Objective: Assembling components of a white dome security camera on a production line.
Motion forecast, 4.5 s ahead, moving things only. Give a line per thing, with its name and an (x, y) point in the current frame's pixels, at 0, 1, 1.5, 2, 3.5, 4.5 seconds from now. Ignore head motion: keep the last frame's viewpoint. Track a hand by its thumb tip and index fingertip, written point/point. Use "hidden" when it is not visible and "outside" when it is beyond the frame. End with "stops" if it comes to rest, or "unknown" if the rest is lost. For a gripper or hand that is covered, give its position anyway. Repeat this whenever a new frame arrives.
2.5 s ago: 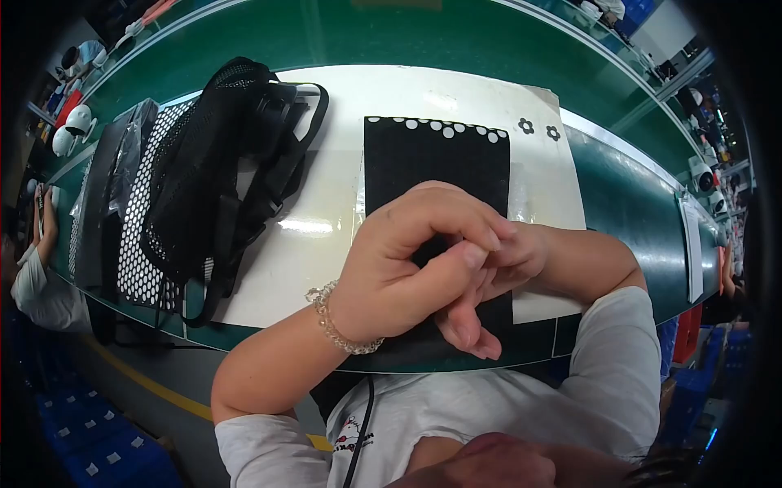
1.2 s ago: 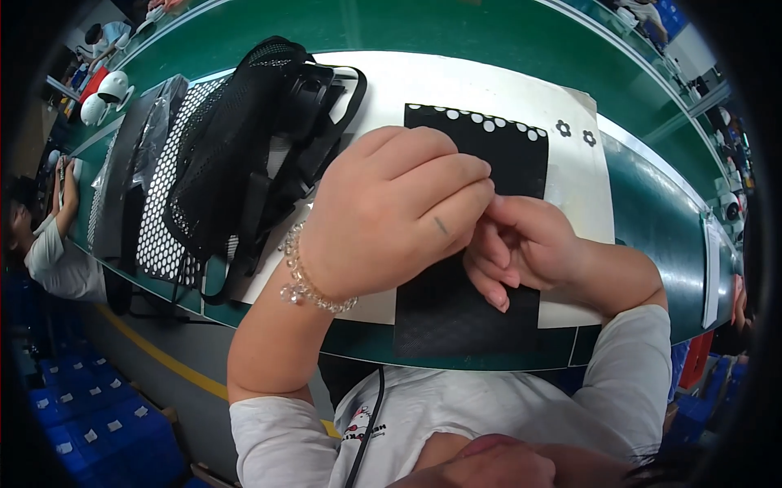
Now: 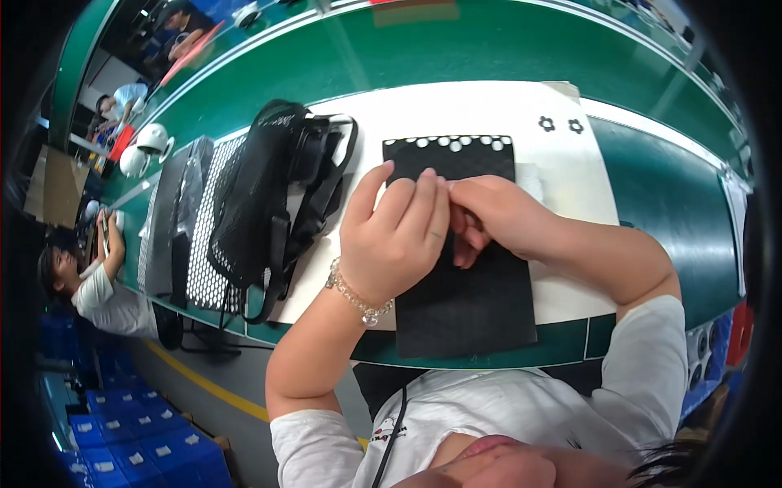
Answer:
left hand: (432, 203)/(436, 183) (432, 201)/(435, 184) (434, 205)/(437, 189) (431, 209)/(437, 192) (428, 207)/(433, 195) (433, 204)/(432, 201)
right hand: (449, 184)/(459, 225) (444, 184)/(454, 227) (443, 191)/(456, 235) (445, 193)/(454, 232) (440, 187)/(459, 238) (444, 182)/(471, 241)

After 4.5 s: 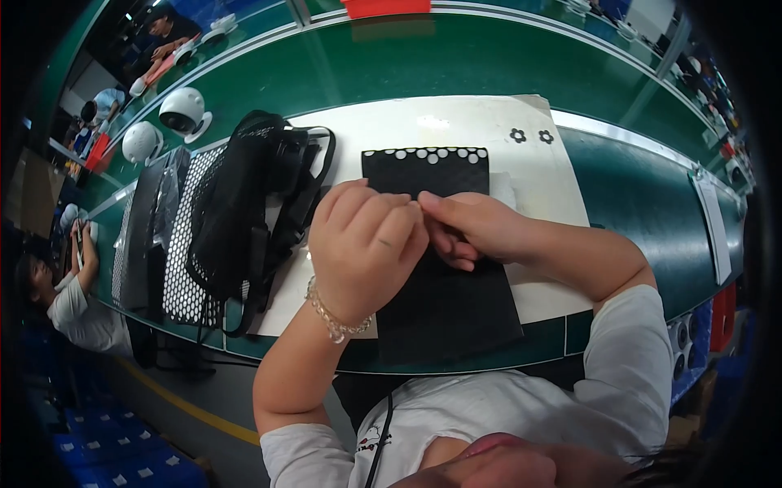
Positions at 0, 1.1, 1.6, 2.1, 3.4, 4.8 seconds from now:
left hand: (410, 213)/(410, 209) (438, 238)/(444, 220) (442, 240)/(444, 224) (447, 247)/(446, 230) (439, 235)/(440, 215) (434, 224)/(421, 216)
right hand: (420, 192)/(447, 248) (443, 215)/(487, 269) (440, 218)/(486, 269) (445, 227)/(490, 276) (452, 202)/(459, 249) (434, 188)/(438, 239)

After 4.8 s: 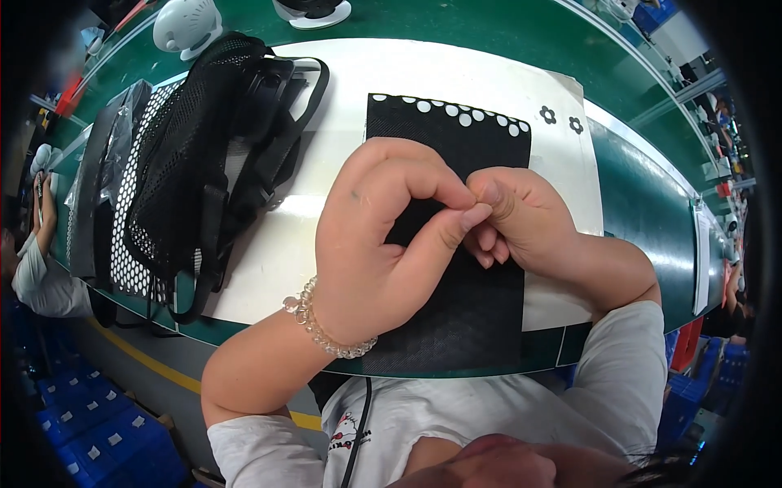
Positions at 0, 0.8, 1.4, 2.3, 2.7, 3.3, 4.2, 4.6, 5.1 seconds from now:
right hand: (480, 169)/(461, 231) (474, 172)/(457, 239) (478, 171)/(454, 238) (476, 182)/(477, 212) (476, 195)/(478, 241) (490, 175)/(507, 247) (483, 172)/(474, 230) (480, 176)/(466, 241) (484, 176)/(475, 257)

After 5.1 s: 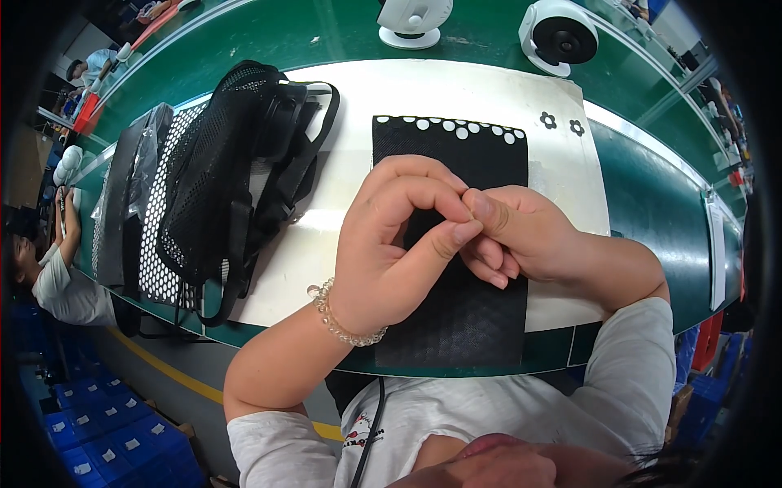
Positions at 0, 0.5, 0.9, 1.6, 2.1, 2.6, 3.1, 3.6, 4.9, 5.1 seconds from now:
black sheet of adhesive pads: (451, 246) (451, 246) (451, 246) (431, 343) (441, 359) (438, 371) (445, 373) (482, 351) (486, 356) (484, 360)
white dome security camera: (414, 15) (414, 15) (414, 15) (586, 120) (487, 261) (504, 234) (504, 234) (518, 225) (482, 235) (482, 238)
round black rubber foot pad: hidden hidden hidden hidden hidden hidden hidden (543, 129) (542, 166) (542, 172)
round black rubber foot pad: hidden hidden hidden hidden hidden hidden hidden (564, 67) (459, 199) (472, 220)
left hand: (466, 229)/(458, 216) (394, 149)/(376, 149) (369, 122)/(370, 125) (360, 307)/(341, 288) (398, 339)/(390, 326) (424, 340)/(421, 334) (445, 347)/(442, 342) (498, 318)/(481, 308) (481, 333)/(466, 330) (482, 337)/(469, 330)
right hand: (472, 182)/(474, 257) (495, 82)/(492, 102) (446, 65)/(450, 45) (651, 85)/(623, 71) (529, 298)/(540, 269) (492, 394)/(491, 407) (482, 457)/outside (576, 152)/(588, 35) (527, 247)/(500, 221) (544, 276)/(515, 254)

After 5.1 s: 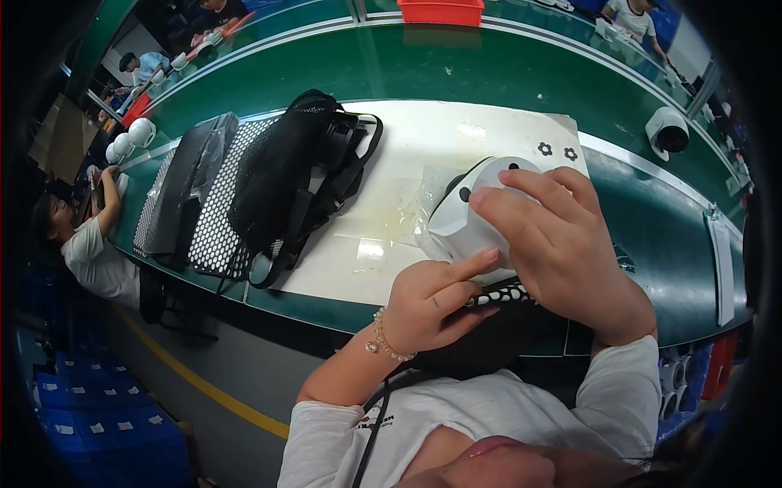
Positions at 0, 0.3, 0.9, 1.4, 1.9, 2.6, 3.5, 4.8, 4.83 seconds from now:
black sheet of adhesive pads: (486, 333) (479, 337) (489, 333) (486, 332) (497, 325) (499, 319) (504, 322) (425, 279) (425, 279)
white dome security camera: (477, 213) (483, 215) (495, 218) (495, 217) (493, 214) (495, 211) (539, 64) (513, 84) (513, 84)
round black rubber foot pad: hidden (496, 205) (522, 251) (514, 254) (514, 254) (514, 254) hidden hidden hidden
left hand: (483, 307)/(471, 294) (483, 305)/(473, 292) (480, 301)/(466, 292) (481, 299)/(462, 292) (479, 296)/(456, 292) (482, 291)/(459, 289) (482, 300)/(457, 293) (475, 231)/(485, 209) (475, 232)/(485, 210)
right hand: (519, 235)/(489, 205) (529, 252)/(516, 222) (538, 256)/(541, 252) (535, 298)/(539, 281) (552, 227)/(553, 220) (565, 245)/(560, 228) (521, 83)/(527, 76) (484, 216)/(494, 259) (484, 217)/(494, 259)

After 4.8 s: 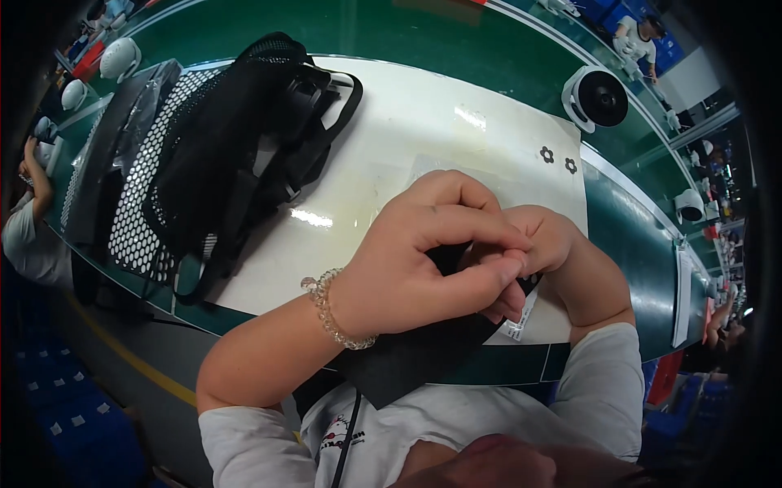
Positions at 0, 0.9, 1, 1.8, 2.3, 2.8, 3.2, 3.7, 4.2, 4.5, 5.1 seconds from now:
left hand: (499, 275)/(516, 247) (504, 274)/(519, 257) (504, 273)/(517, 256) (505, 271)/(520, 257) (506, 268)/(523, 252) (511, 270)/(521, 257) (513, 266)/(519, 256) (513, 269)/(518, 257) (508, 274)/(525, 258) (513, 272)/(532, 256) (509, 266)/(524, 254)
right hand: (519, 260)/(510, 306) (516, 273)/(507, 310) (526, 275)/(513, 313) (516, 271)/(519, 320) (527, 265)/(514, 314) (515, 265)/(518, 324) (513, 272)/(522, 326) (515, 270)/(525, 326) (530, 277)/(525, 327) (545, 268)/(541, 334) (512, 262)/(522, 324)

